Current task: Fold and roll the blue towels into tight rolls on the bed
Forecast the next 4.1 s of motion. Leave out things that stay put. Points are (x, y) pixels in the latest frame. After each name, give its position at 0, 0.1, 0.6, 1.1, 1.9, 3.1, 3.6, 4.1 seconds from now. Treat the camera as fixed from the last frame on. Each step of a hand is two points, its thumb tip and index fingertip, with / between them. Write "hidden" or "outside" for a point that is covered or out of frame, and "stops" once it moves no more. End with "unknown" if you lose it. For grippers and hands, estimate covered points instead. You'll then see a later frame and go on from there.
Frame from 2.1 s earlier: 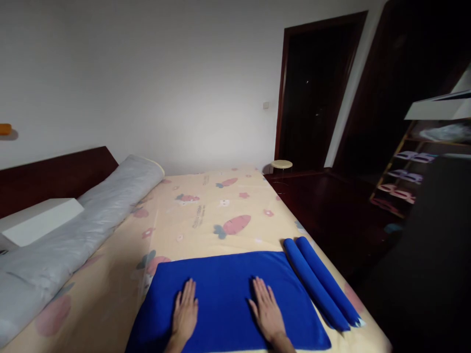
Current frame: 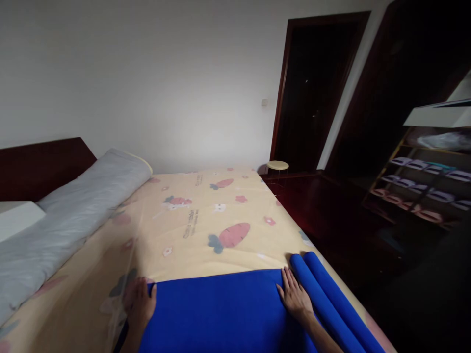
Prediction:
blue towel: (217, 316) (217, 316) (217, 316) (217, 316) (217, 316) (217, 316) (225, 315) (223, 304)
left hand: (159, 286)/(155, 277) (173, 288)/(170, 275) (183, 295)/(180, 281) (166, 305)/(166, 290) unknown
right hand: (277, 283)/(279, 268) (268, 283)/(266, 267) (257, 287)/(259, 272) (270, 280)/(278, 267) (284, 339)/(287, 313) unknown

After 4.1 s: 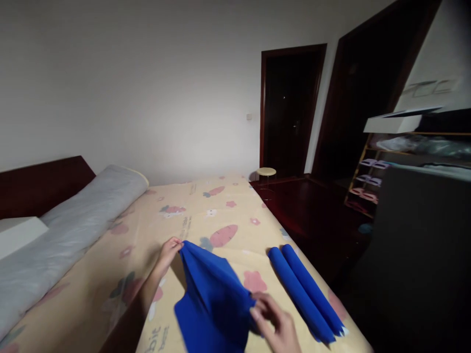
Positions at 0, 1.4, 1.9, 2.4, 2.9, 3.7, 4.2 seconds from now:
blue towel: (213, 297) (190, 256) (194, 260) (199, 239) (220, 304) (226, 323) (226, 311)
left hand: (184, 244)/(181, 247) (115, 242)/(120, 232) (134, 238)/(131, 240) (149, 233)/(148, 234) outside outside outside/(222, 334)

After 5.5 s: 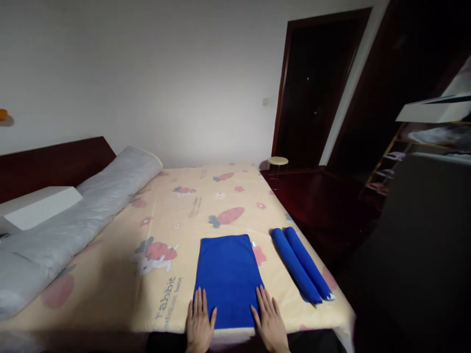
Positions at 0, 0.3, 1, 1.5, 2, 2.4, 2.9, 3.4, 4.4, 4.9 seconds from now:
left hand: (212, 307)/(206, 288) (218, 295)/(220, 277) (215, 289)/(208, 274) (213, 282)/(211, 267) (222, 275)/(224, 261) (214, 270)/(211, 258) (213, 251)/(213, 241) (214, 247)/(214, 236) (222, 266)/(222, 253) (207, 279)/(205, 264)
right hand: (251, 308)/(254, 289) (234, 293)/(232, 277) (236, 287)/(243, 273) (241, 276)/(244, 262) (226, 276)/(221, 262) (239, 262)/(245, 252) (231, 250)/(232, 241) (231, 245)/(233, 235) (226, 262)/(225, 251) (245, 275)/(249, 262)

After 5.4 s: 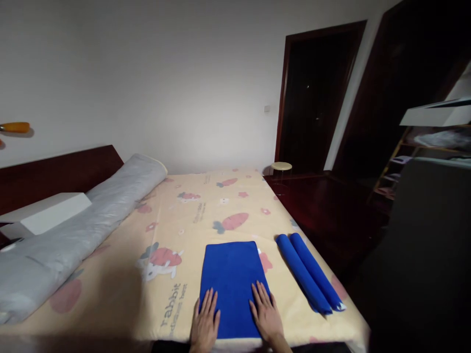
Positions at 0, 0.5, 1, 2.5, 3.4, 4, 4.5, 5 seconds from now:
left hand: (216, 311)/(218, 293) (224, 307)/(228, 289) (225, 318)/(226, 296) (204, 336)/(216, 313) (202, 320)/(200, 324) (204, 316)/(210, 306) (217, 309)/(206, 307) (223, 315)/(219, 308)
right hand: (250, 301)/(252, 284) (240, 307)/(238, 289) (244, 315)/(244, 294) (273, 335)/(260, 316) (275, 315)/(276, 318) (278, 319)/(268, 312) (261, 313)/(266, 313) (259, 318)/(250, 310)

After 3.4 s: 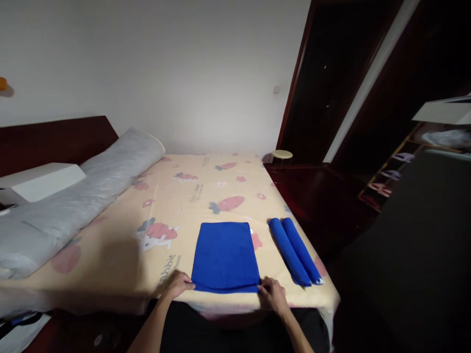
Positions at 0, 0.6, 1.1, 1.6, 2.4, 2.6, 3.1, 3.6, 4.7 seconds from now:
left hand: (193, 285)/(191, 288) (196, 282)/(201, 274) (208, 278)/(197, 275) (213, 282)/(210, 276) (216, 283)/(210, 278) (209, 281)/(205, 280) (199, 286)/(202, 285) (193, 291)/(201, 283) (196, 279)/(199, 275)
right hand: (259, 284)/(260, 287) (261, 287)/(254, 282) (247, 282)/(252, 283) (245, 286)/(237, 279) (224, 284)/(220, 286) (232, 285)/(228, 287) (256, 288)/(249, 288) (261, 293)/(252, 286) (250, 279)/(248, 280)

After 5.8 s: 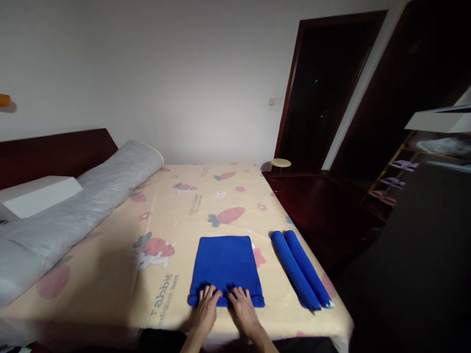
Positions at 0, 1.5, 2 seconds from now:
left hand: (210, 302)/(221, 294) (197, 307)/(205, 297) (198, 299)/(205, 294)
right hand: (237, 304)/(226, 296) (256, 305)/(247, 298) (257, 301)/(250, 294)

